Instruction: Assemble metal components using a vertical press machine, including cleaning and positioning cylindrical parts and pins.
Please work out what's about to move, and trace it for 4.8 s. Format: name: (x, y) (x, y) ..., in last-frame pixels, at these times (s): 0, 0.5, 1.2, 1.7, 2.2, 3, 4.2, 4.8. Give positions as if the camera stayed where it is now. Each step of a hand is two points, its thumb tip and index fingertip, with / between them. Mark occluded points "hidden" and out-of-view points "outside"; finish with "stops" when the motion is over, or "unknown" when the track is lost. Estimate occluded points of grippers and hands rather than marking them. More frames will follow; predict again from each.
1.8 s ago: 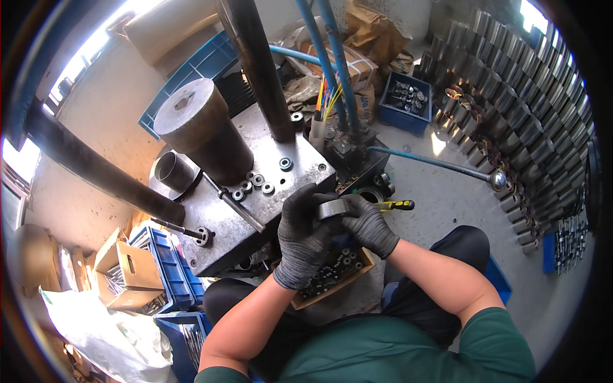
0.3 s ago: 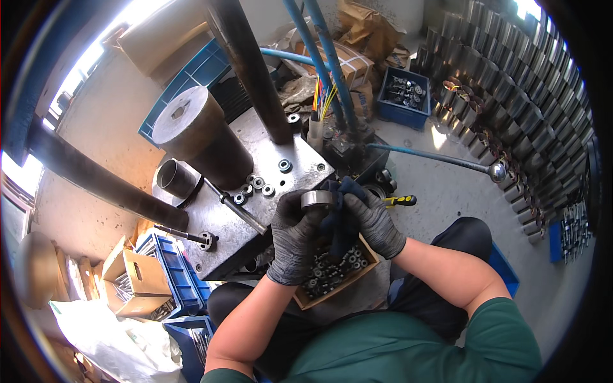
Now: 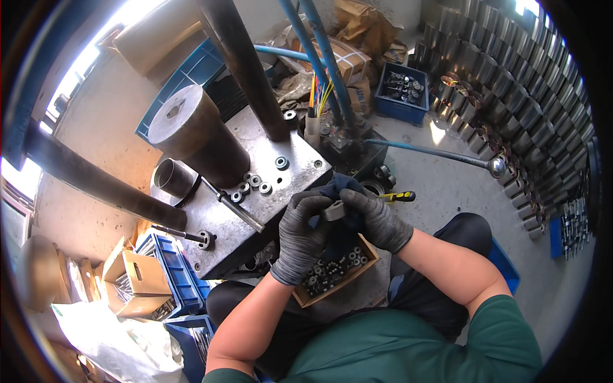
thick steel ring with holes: (333, 211) (336, 215) (343, 227) (350, 238) hidden hidden (289, 191) (176, 112)
dark blue cloth: (343, 196) (342, 191) (332, 199) (343, 190) (328, 200) (346, 180) hidden hidden
left hand: (332, 214)/(325, 202) (323, 206)/(336, 207) (326, 214)/(337, 211) (341, 237)/(347, 216) (345, 216)/(338, 206) (318, 205)/(334, 201) (292, 198)/(285, 188) (180, 108)/(179, 105)
right hand: (346, 192)/(327, 189) (343, 199)/(336, 184) (332, 222)/(332, 196) (341, 195)/(336, 180) (333, 213)/(327, 190) (351, 221)/(348, 181) (345, 190)/(346, 175) (332, 198)/(321, 191)

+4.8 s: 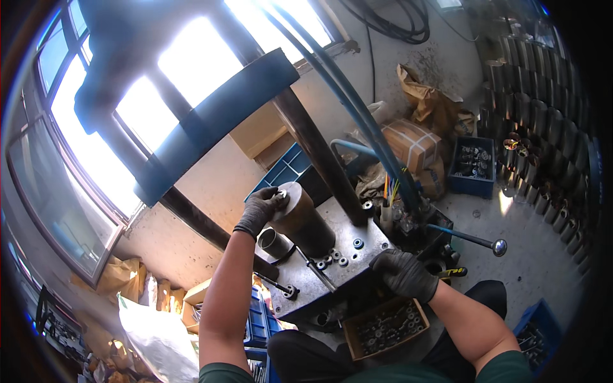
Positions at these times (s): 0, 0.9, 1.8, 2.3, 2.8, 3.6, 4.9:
long steel shaft: (317, 271) (317, 271) (302, 270) (293, 279) (274, 271) (283, 257) (240, 169)
blue press lever with ball knob: (466, 237) (466, 237) (466, 237) (454, 236) (462, 228) (448, 198) (449, 206)
left hand: (283, 194)/(281, 190) (268, 221)/(264, 215) (341, 285)/(337, 277) (314, 272)/(304, 264) (294, 251)/(290, 250) (303, 258)/(301, 253) (263, 165)/(264, 165)
right hand: (385, 272)/(378, 266) (384, 297)/(374, 294) (410, 289)/(405, 277) (465, 258)/(459, 244) (476, 233)/(475, 215) (431, 136)/(447, 99) (441, 159)/(436, 134)

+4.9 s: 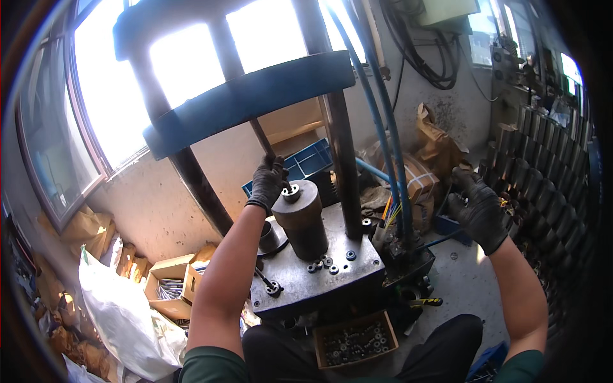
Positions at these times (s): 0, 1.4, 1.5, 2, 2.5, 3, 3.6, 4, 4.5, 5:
long steel shaft: (268, 152) (280, 147) (279, 149) (276, 148) (277, 149) (278, 152) (279, 151) stops
blue press lever with ball knob: (447, 237) (448, 278) (447, 276) (447, 272) (447, 274) (444, 266) (446, 260) (449, 280) (448, 275) (449, 274)
left hand: (282, 156)/(281, 156) (290, 154)/(291, 159) (289, 155)/(290, 160) (280, 156)/(287, 157) (279, 163)/(287, 156) (279, 165)/(287, 158) (281, 164)/(286, 160) (283, 166)/(291, 160) stops
right hand: (454, 194)/(456, 173) (464, 316)/(467, 310) (463, 308)/(463, 301) (463, 302)/(461, 296) (466, 308)/(461, 303) (468, 280)/(464, 271) (470, 256)/(466, 244) (466, 318)/(464, 312) (467, 304)/(463, 301) (468, 302)/(464, 298)

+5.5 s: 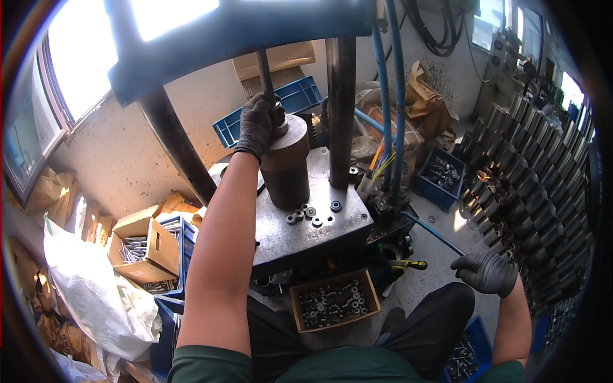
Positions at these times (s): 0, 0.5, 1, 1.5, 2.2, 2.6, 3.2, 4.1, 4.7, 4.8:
thick steel ring with holes: (281, 128) (281, 128) (281, 128) (285, 123) (280, 243) (283, 233) (306, 240) hidden hidden hidden
long steel shaft: (267, 85) (264, 84) (262, 85) (254, 91) (252, 207) (262, 210) (271, 216) (306, 200) (308, 205) (310, 205)
blue press lever with ball knob: (442, 238) (450, 202) (438, 180) (440, 184) (446, 212) (439, 223) (443, 228) stops
small round steel spacer: (336, 206) (336, 206) (336, 206) (336, 206) (336, 206) (336, 206) (336, 206) (345, 202) (299, 128) (298, 123)
left hand: (266, 104)/(277, 96) (273, 96)/(278, 95) (240, 93)/(247, 96) (274, 101)/(272, 101) (272, 219)/(268, 209) (278, 211)/(277, 202) (271, 209)/(290, 213) (312, 216)/(310, 214) stops
right hand: (462, 276)/(456, 269) (472, 161)/(474, 157) (448, 115)/(451, 116) (455, 126)/(458, 125) (478, 185)/(477, 182) (471, 227)/(471, 217) (338, 233)/(334, 222) (341, 205)/(350, 200) (302, 128)/(308, 121) (302, 127)/(307, 119)

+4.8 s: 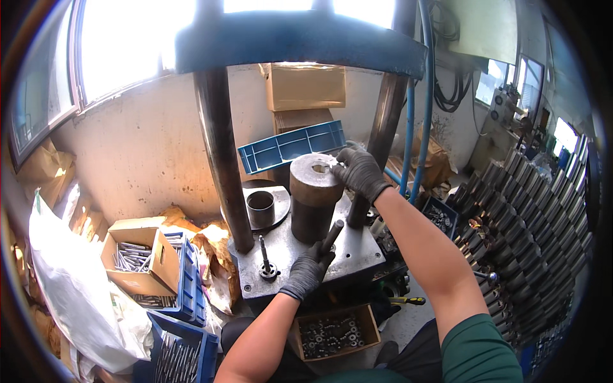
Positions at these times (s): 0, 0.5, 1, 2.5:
thick steel ring with holes: hidden (315, 262) (320, 159) (322, 152)
long steel shaft: (329, 241) (309, 248) (283, 131) (311, 115)
blue press lever with ball knob: (477, 274) (439, 260) (446, 262) (452, 260)
left hand: (336, 251)/(325, 250) (323, 258)/(316, 251) (308, 133)/(307, 138) (328, 122)/(324, 127)
right hand: (335, 169)/(340, 162) (452, 273)/(449, 265) (451, 283)/(450, 259) (469, 263)/(469, 247)

